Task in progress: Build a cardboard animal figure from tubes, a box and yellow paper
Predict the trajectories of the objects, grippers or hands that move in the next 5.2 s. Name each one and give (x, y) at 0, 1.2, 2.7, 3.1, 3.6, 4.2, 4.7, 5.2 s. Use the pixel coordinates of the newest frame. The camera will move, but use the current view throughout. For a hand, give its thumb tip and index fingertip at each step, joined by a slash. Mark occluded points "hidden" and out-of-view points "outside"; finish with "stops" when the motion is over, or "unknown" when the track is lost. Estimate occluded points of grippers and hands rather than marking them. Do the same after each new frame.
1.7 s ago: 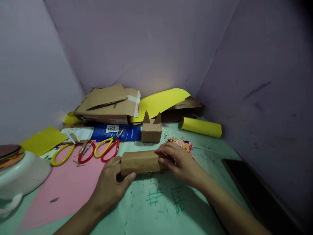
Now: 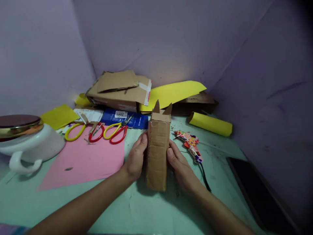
brown cardboard tube: (158, 155) (162, 142) (162, 149) (163, 149) (164, 149) (163, 149) (163, 148) (165, 147)
left hand: (147, 132)/(155, 130) (148, 149)/(146, 144) (153, 158)/(142, 164) (152, 157)/(144, 162) (150, 159)/(150, 152) (145, 159)/(144, 157) (144, 159)/(144, 158) (145, 153)/(145, 148)
right hand: (166, 150)/(159, 138) (189, 145)/(188, 145) (172, 153)/(176, 147) (173, 154)/(176, 145) (175, 156)/(178, 151) (174, 158)/(177, 150) (174, 158)/(179, 154) (176, 156)/(181, 150)

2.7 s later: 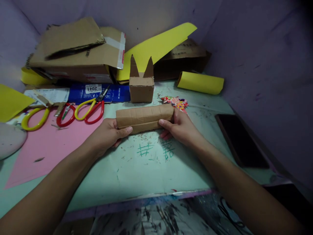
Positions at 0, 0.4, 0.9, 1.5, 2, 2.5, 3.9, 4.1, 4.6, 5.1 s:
brown cardboard tube: (145, 119) (146, 119) (147, 118) (147, 119) (147, 119) (148, 116) (160, 120) (159, 125) (168, 107) (141, 111)
left hand: (135, 130)/(121, 138) (135, 130)/(124, 136) (132, 132)/(131, 125) (128, 134)/(128, 131) (127, 133)/(126, 133) (124, 127)/(124, 121) (166, 142)/(157, 114) (164, 141)/(160, 117) (142, 118)/(135, 114) (126, 116)/(126, 116)
right hand: (158, 122)/(161, 114) (158, 122)/(161, 112) (160, 124)/(164, 118) (160, 126)/(163, 118) (160, 126)/(165, 121) (161, 122)/(166, 116) (164, 108)/(163, 98) (168, 106)/(163, 98) (198, 91)/(196, 91) (175, 102)/(173, 102)

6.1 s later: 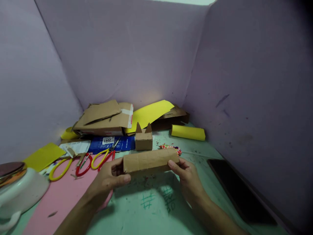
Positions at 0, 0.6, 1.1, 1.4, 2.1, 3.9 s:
brown cardboard tube: (150, 163) (145, 166) (144, 173) (142, 214) (140, 221) (153, 162)
left hand: (132, 177)/(136, 159) (120, 156)/(118, 159) (129, 178)/(121, 164) outside/(132, 220) outside/(142, 201) (164, 187)/(156, 162)
right hand: (169, 161)/(168, 162) (161, 165)/(161, 168) (168, 164)/(169, 155) (155, 202)/(149, 177) (147, 204)/(143, 186) (151, 185)/(148, 154)

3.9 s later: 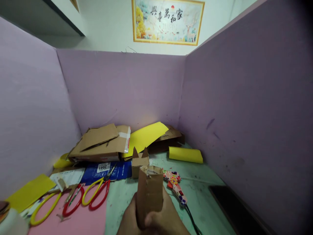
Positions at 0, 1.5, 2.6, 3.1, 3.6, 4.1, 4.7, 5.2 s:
brown cardboard tube: (150, 194) (140, 205) (135, 216) outside outside outside outside (127, 208)
left hand: (161, 227)/(153, 194) (133, 197)/(128, 180) (121, 192)/(123, 177) (127, 201)/(134, 193) (129, 202)/(136, 188) (131, 197)/(136, 190) (130, 197)/(134, 191) (112, 182)/(114, 176)
right hand: (147, 226)/(145, 185) outside/(143, 192) outside/(145, 184) outside/(131, 204) outside/(129, 205) outside/(130, 204) outside/(130, 204) (150, 217)/(148, 176)

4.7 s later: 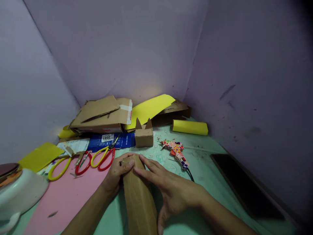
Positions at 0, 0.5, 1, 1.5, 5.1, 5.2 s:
brown cardboard tube: (139, 199) (132, 170) (138, 154) (143, 158) (133, 152) (134, 153)
yellow paper-covered tube: (190, 127) (190, 127) (190, 127) (190, 127) hidden (183, 112)
left hand: (135, 161)/(138, 157) (115, 149)/(117, 144) (121, 150)/(116, 142) (126, 156)/(121, 144) (138, 165)/(132, 150) (138, 166)/(132, 150)
right hand: outside/(134, 167) (154, 177)/(152, 145) (153, 164)/(157, 142) (152, 167)/(158, 149) unknown

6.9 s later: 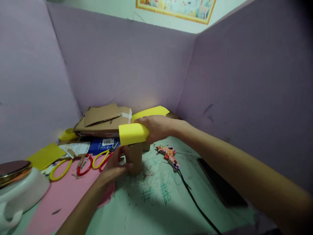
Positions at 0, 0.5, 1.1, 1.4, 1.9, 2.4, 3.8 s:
brown cardboard tube: (134, 158) (136, 158) (136, 158) (136, 158) (136, 155) (131, 160) (154, 158)
yellow paper-covered tube: (134, 134) (133, 134) (142, 132) (142, 133) (156, 120) (176, 134) (177, 135)
right hand: (148, 141)/(134, 126) (149, 140)/(135, 126) (167, 138)/(167, 134) (165, 138)/(166, 137) (177, 128)/(177, 127) (187, 132)/(187, 130) (152, 162)/(153, 152)

